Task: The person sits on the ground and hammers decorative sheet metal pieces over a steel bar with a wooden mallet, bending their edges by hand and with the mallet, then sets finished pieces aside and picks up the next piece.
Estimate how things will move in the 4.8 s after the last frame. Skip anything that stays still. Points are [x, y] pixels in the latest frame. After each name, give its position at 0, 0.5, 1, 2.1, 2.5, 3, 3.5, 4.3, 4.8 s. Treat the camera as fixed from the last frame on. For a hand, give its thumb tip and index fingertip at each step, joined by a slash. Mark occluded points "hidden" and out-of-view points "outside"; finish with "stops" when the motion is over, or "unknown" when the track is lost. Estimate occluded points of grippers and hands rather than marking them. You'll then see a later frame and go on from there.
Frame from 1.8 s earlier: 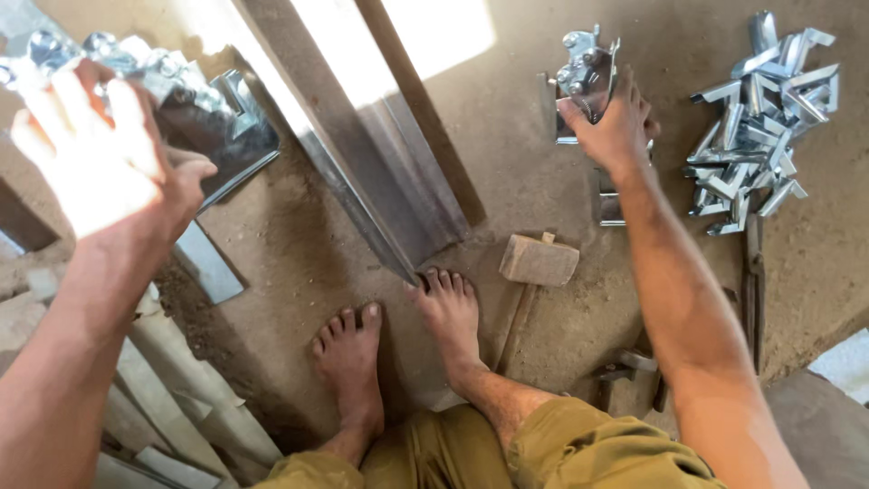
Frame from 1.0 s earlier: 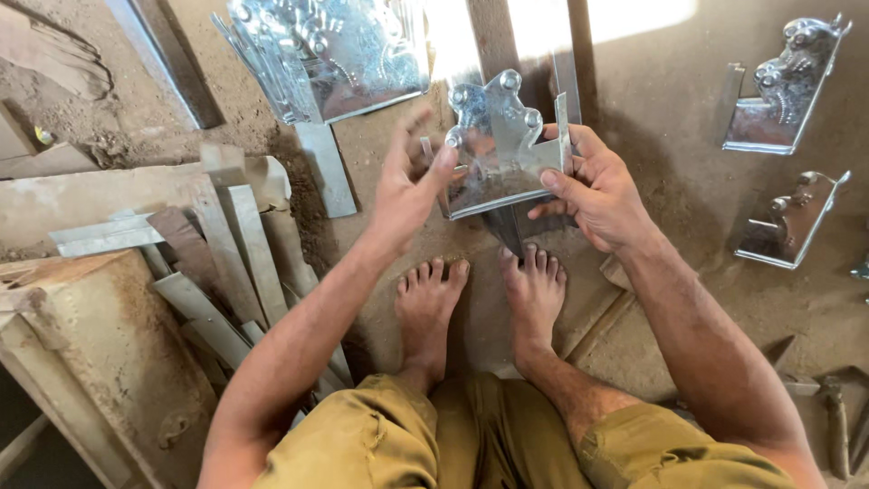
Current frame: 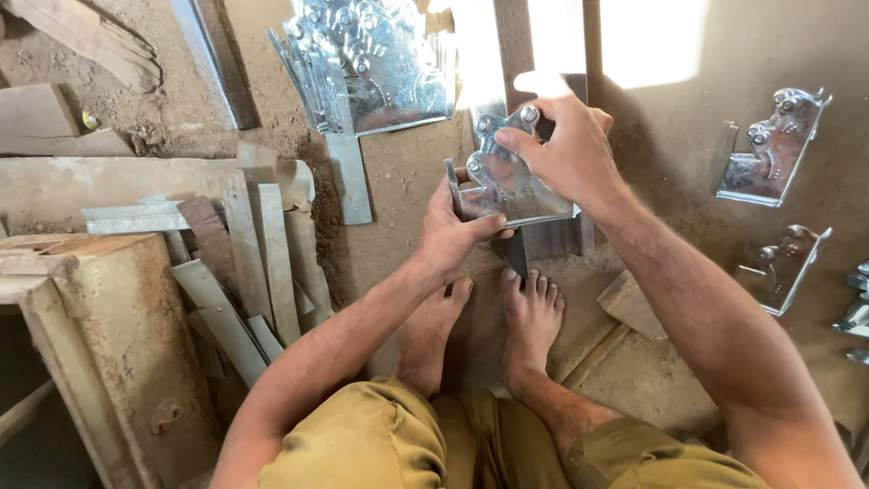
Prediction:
wooden mallet: [633, 304] [633, 304] [633, 304] [633, 304] [644, 302] [697, 266] [785, 305] [673, 131] [634, 139]
embossed sheet metal corner piece: [509, 177] [510, 181] [535, 168] [510, 170] stops
left hand: [505, 214]/[486, 170] [506, 219]/[490, 179] [538, 133]/[504, 112] [501, 175]/[471, 98] [526, 204]/[501, 99] [524, 208]/[503, 100] [516, 216]/[497, 112] stops
right hand: [503, 137]/[523, 123] [498, 145]/[514, 115] [524, 131]/[522, 104] [624, 258]/[680, 236] [596, 334]/[613, 341] [592, 238]/[592, 238] [646, 311]/[631, 309] [619, 260]/[609, 271] [623, 242]/[615, 244]

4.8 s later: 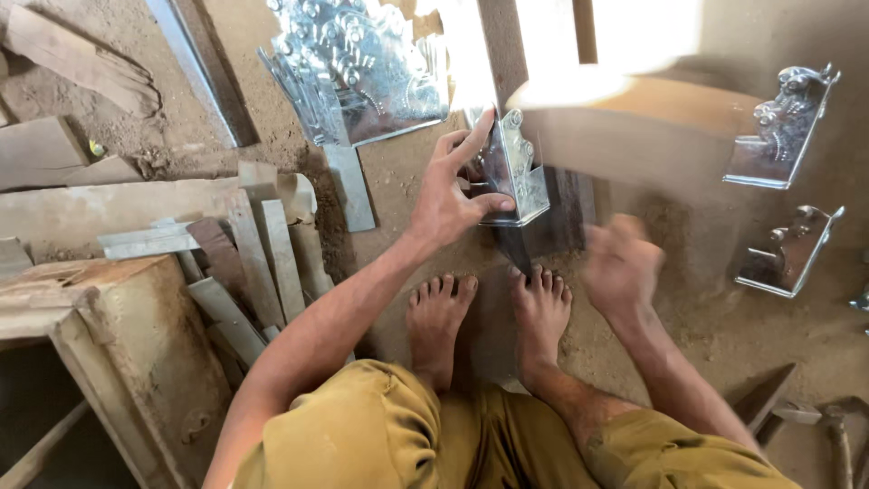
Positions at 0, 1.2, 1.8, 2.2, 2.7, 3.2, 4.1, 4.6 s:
wooden mallet: [631, 129] [804, 327] [810, 235] [742, 313] [698, 247] [622, 285] stops
embossed sheet metal corner piece: [511, 170] [516, 166] [517, 166] [519, 167] [517, 166] [779, 263] stops
left hand: [511, 215]/[487, 115] [514, 206]/[492, 121] [516, 206]/[491, 119] [513, 206]/[492, 119] [514, 203]/[496, 115] [473, 253]/[471, 237] [365, 111]/[351, 19] [371, 87]/[356, 9]
right hand: [624, 235]/[616, 236] [659, 299]/[637, 290] [527, 274]/[528, 260] [526, 282]/[525, 268] [521, 282]/[526, 272] [614, 220]/[543, 205] [791, 233]/outside [671, 194]/[705, 166]

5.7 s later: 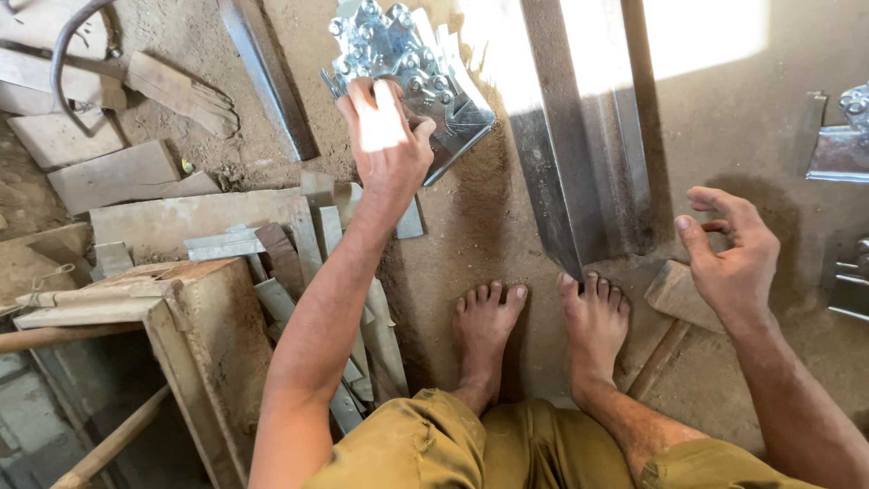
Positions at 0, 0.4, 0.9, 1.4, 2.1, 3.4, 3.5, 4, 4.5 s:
embossed sheet metal corner piece: [428, 102] [500, 188] [564, 181] [564, 176] [561, 174] [585, 167] [582, 158] [571, 185] [567, 169]
left hand: [434, 114]/[394, 80] [485, 173]/[477, 166] [524, 197]/[515, 172] [552, 221]/[530, 178] [557, 213]/[536, 177] [575, 120]/[538, 100] [593, 122]/[548, 85] [587, 144]/[549, 96] [563, 119]/[553, 103]
right hand: [683, 218]/[694, 194] [644, 217]/[643, 174] [604, 206]/[605, 169] [602, 205]/[613, 153] [543, 151]/[563, 121] [575, 115]/[571, 108] [577, 117]/[568, 102] [550, 145]/[565, 92] [637, 138]/[661, 110]

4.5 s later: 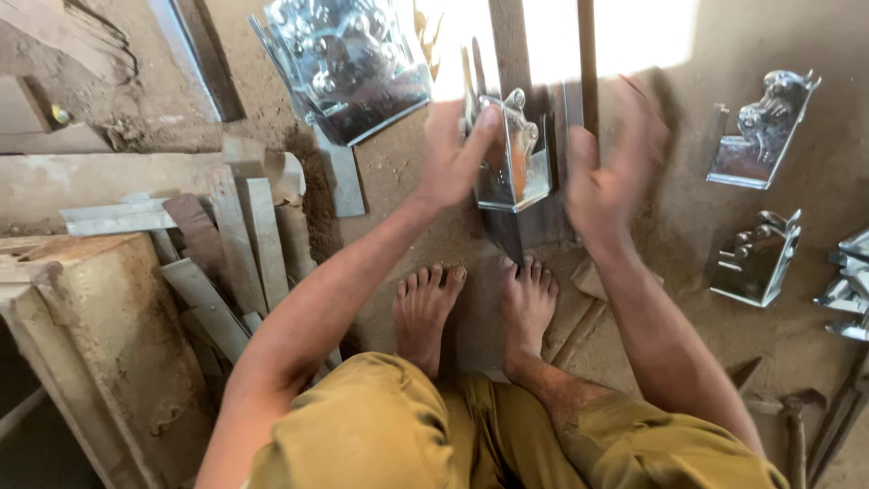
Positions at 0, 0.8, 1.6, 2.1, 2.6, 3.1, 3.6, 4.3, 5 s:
wooden mallet: [597, 281] [687, 244] [706, 148] [571, 145] [807, 194] [723, 175] [647, 199] [571, 180] [716, 172]
left hand: [513, 103]/[501, 85] [518, 199]/[492, 90] [513, 202]/[491, 100] [513, 201]/[491, 99] [516, 199]/[492, 89] [519, 191]/[511, 98] [512, 190]/[491, 98] [519, 201]/[495, 118] [519, 198]/[494, 117]
right hand: [577, 129]/[599, 105] [619, 315]/[629, 303] [629, 277]/[611, 291] [612, 250]/[598, 272] [627, 245]/[610, 259] [647, 286]/[621, 300] [616, 299]/[600, 319] [512, 275]/[516, 261] [513, 275]/[516, 268]

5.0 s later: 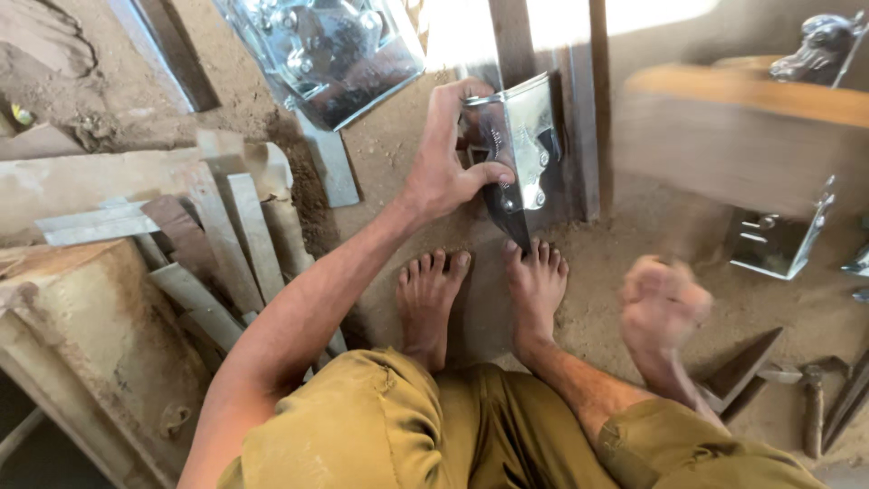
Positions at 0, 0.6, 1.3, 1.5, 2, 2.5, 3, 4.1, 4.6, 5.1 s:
wooden mallet: [740, 136] [632, 256] stops
embossed sheet metal corner piece: [513, 141] [507, 142] [643, 143] outside [816, 85] stops
embossed sheet metal corner piece: [339, 57] [339, 57] [339, 57] [339, 57] [326, 27] [521, 141] [512, 137] [510, 129] [505, 133] [514, 123]
left hand: [520, 176]/[490, 87] [504, 167]/[455, 79] [356, 95]/[305, 0] [317, 69]/[290, 12] [350, 73]/[318, 54] [499, 82]/[488, 63] [495, 197]/[448, 111] [500, 183]/[477, 129] [494, 177]/[446, 112] [548, 88]/[502, 59]
right hand: [517, 254]/[521, 246] [556, 291]/[566, 276] [648, 121]/[651, 64] outside [724, 117]/[823, 75] [546, 173]/[552, 129] [537, 188]/[559, 108] [550, 138]/[601, 57] [490, 94]/[506, 73] [512, 86]/[513, 54]

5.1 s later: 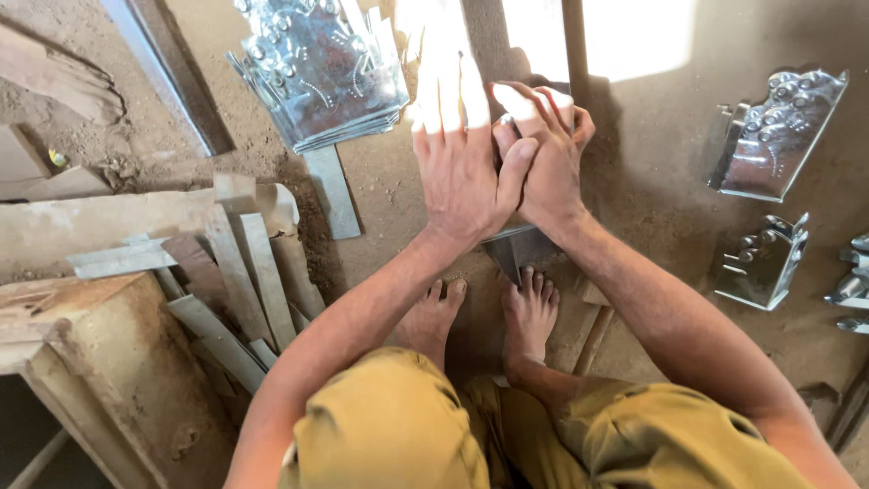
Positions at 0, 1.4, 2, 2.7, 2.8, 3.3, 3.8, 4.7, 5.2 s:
wooden mallet: [595, 289] [688, 258] [699, 228] [674, 118] [803, 177] [756, 167] [671, 202] [789, 325] [713, 200]
left hand: [532, 141]/[492, 111] [514, 213]/[483, 112] [514, 212]/[486, 114] [512, 212]/[485, 110] [510, 212]/[485, 111] [526, 199]/[468, 115] [498, 192]/[485, 116] [507, 211]/[481, 133] [514, 209]/[482, 132]
right hand: [502, 133]/[503, 104] [624, 342]/[634, 337] [629, 282]/[610, 289] [618, 258]/[603, 278] [645, 275]/[617, 282] [668, 297]/[628, 295] [633, 304]/[611, 320] [514, 282]/[514, 268] [515, 280]/[517, 269]

